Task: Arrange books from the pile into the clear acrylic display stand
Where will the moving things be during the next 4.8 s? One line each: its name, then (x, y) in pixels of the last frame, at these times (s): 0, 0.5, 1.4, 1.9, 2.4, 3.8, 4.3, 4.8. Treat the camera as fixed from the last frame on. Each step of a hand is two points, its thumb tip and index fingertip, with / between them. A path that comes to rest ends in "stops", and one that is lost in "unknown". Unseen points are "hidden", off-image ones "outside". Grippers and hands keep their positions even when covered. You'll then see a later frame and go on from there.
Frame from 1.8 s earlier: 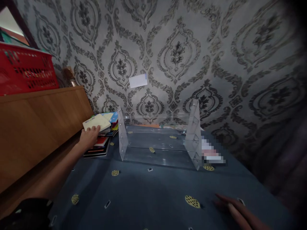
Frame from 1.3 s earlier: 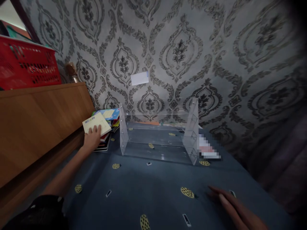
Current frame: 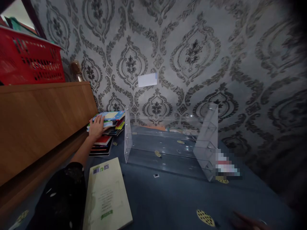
cream and green paperback book: (107, 195) (107, 195) (107, 195) (107, 195) (107, 195) (107, 195) (107, 195) (102, 199)
blue-covered book: (109, 116) (108, 117) (109, 116) (97, 115) (95, 114) (101, 117) (108, 117) (110, 124)
left hand: (108, 125)/(105, 117) (109, 126)/(106, 119) (101, 123)/(101, 118) (106, 125)/(106, 123) unknown

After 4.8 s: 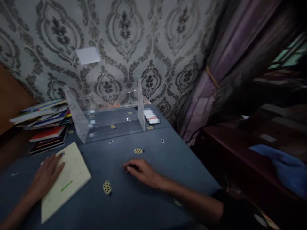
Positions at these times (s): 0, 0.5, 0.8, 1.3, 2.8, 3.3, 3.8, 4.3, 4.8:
cream and green paperback book: (65, 178) (77, 176) (105, 174) (134, 167) stops
left hand: (61, 164)/(58, 149) (73, 178)/(75, 163) (99, 175)/(102, 161) (127, 159)/(128, 149) (132, 149)/(134, 140) (136, 147)/(138, 138) (136, 147)/(139, 139) (122, 152)/(120, 142) (135, 148)/(135, 138)
right hand: (127, 167)/(122, 169) (131, 170)/(125, 169) (135, 161)/(129, 157) (140, 155)/(136, 150) (138, 151)/(133, 145) (140, 149)/(135, 142) (140, 150)/(135, 143) (139, 151)/(135, 144) (144, 145)/(137, 138)

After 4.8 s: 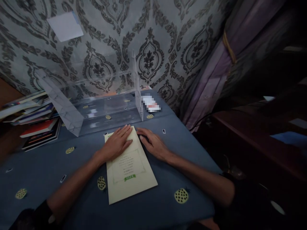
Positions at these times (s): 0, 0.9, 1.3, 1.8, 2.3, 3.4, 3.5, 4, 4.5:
left hand: (132, 141)/(133, 129) (139, 157)/(144, 143) (146, 193)/(156, 168) (144, 194)/(159, 176) (144, 195)/(159, 182) (127, 145)/(127, 130) (130, 144)/(131, 128) (144, 171)/(148, 148) (151, 211)/(159, 180)

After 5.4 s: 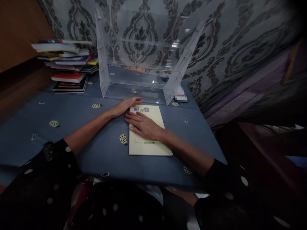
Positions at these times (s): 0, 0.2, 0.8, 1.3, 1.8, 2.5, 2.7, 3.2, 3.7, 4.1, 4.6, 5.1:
cream and green paperback book: (148, 128) (148, 128) (149, 129) (151, 146) (161, 164) (150, 126) (150, 126) (150, 124) (151, 122) stops
left hand: (137, 97)/(143, 99) (140, 101)/(144, 102) (142, 112)/(145, 109) (142, 123)/(146, 117) (144, 129)/(151, 131) (133, 120)/(132, 110) (135, 121)/(135, 110) (139, 116)/(138, 106) (139, 112)/(137, 103) (139, 110)/(137, 102) (147, 111)/(148, 104) (158, 111)/(162, 106)
right hand: (128, 128)/(123, 120) (126, 151)/(119, 137) (154, 156)/(146, 139) (163, 187)/(157, 157) (182, 169)/(178, 155) (164, 125)/(161, 119) (162, 126)/(158, 122) (161, 123)/(158, 115) (161, 119)/(157, 111) stops

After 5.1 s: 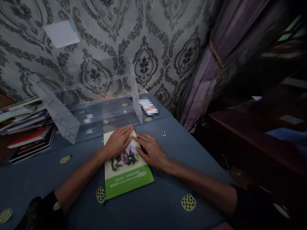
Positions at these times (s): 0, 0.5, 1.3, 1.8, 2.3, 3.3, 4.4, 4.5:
left hand: (132, 137)/(135, 129) (131, 137)/(136, 130) (136, 155)/(143, 145) (142, 188)/(154, 177) (140, 193)/(154, 184) (99, 143)/(107, 134) (102, 144)/(108, 137) (102, 144)/(109, 137)
right hand: (137, 148)/(131, 138) (137, 148)/(132, 139) (143, 140)/(138, 129) (141, 143)/(134, 136) (136, 151)/(131, 141) (109, 149)/(103, 143) outside/(91, 214) outside/(94, 216)

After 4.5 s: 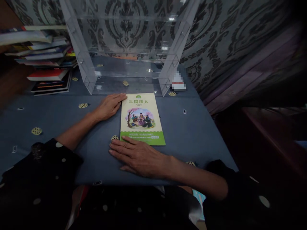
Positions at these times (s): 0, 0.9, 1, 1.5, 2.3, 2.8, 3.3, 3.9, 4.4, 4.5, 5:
cream and green paperback book: (141, 118) (141, 118) (141, 118) (141, 118) (141, 118) (132, 123) (127, 121) (128, 119) stops
left hand: (121, 102)/(128, 98) (121, 106)/(129, 99) (119, 110)/(128, 102) (119, 153)/(134, 146) (163, 156)/(167, 148) (137, 174)/(146, 164) (114, 169)/(128, 163) (117, 161)/(132, 153) (144, 137)/(155, 134) (150, 132)/(159, 129) (145, 116)/(151, 109)
right hand: (119, 169)/(110, 153) (166, 164)/(152, 153) (167, 165)/(152, 153) (173, 160)/(162, 153) (180, 147)/(170, 140) (167, 135)/(158, 128) (154, 120)/(149, 113) (158, 118)/(152, 114) (166, 111)/(157, 109) stops

